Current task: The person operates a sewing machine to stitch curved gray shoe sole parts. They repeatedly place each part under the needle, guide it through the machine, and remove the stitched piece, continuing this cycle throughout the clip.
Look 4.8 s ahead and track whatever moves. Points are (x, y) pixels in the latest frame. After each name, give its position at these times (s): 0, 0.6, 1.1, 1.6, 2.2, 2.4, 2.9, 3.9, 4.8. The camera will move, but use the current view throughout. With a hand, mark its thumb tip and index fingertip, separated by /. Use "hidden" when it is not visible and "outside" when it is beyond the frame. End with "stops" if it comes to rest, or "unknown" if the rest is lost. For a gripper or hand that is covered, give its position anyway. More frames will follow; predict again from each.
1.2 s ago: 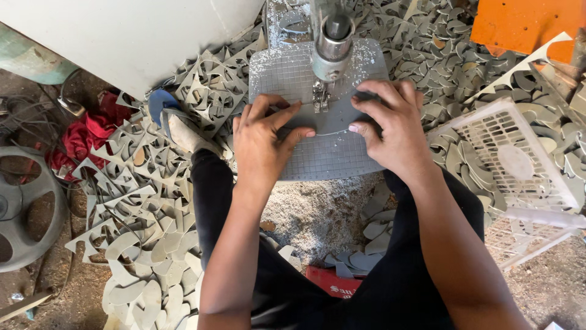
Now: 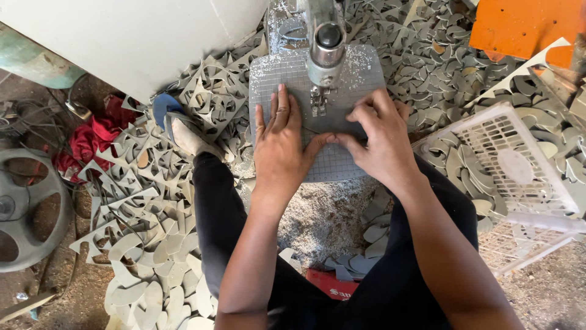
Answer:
curved gray shoe sole part: (328, 119) (326, 124) (326, 125) (328, 131) (326, 134) (326, 133) (321, 129) (324, 132) (315, 123)
left hand: (333, 140)/(288, 96) (328, 143)/(294, 83) (321, 138)/(299, 81) (328, 135)/(300, 87) (319, 133)/(303, 88) (319, 137)/(303, 97) (318, 134)/(305, 94) (318, 152)/(303, 125) (320, 144)/(303, 120)
right hand: (342, 140)/(353, 123) (343, 147)/(347, 114) (332, 150)/(347, 119) (337, 157)/(347, 121) (323, 158)/(344, 122) (320, 157)/(345, 121) (309, 154)/(347, 92) (320, 151)/(337, 80) (337, 114)/(337, 80)

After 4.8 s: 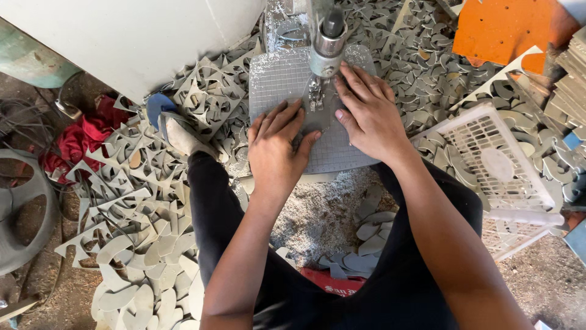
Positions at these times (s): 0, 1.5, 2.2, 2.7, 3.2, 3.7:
curved gray shoe sole part: (313, 116) (306, 104) (298, 100) (298, 95) (296, 78) (267, 119)
left hand: (318, 136)/(302, 112) (308, 119)/(299, 92) (307, 111)/(298, 87) (308, 105)/(301, 85) (302, 91)/(293, 73) (289, 125)/(278, 117)
right hand: (334, 108)/(334, 75) (335, 105)/(345, 71) (336, 108)/(351, 73) (338, 109)/(354, 74) (339, 92)/(343, 53) (414, 70)/(456, 33)

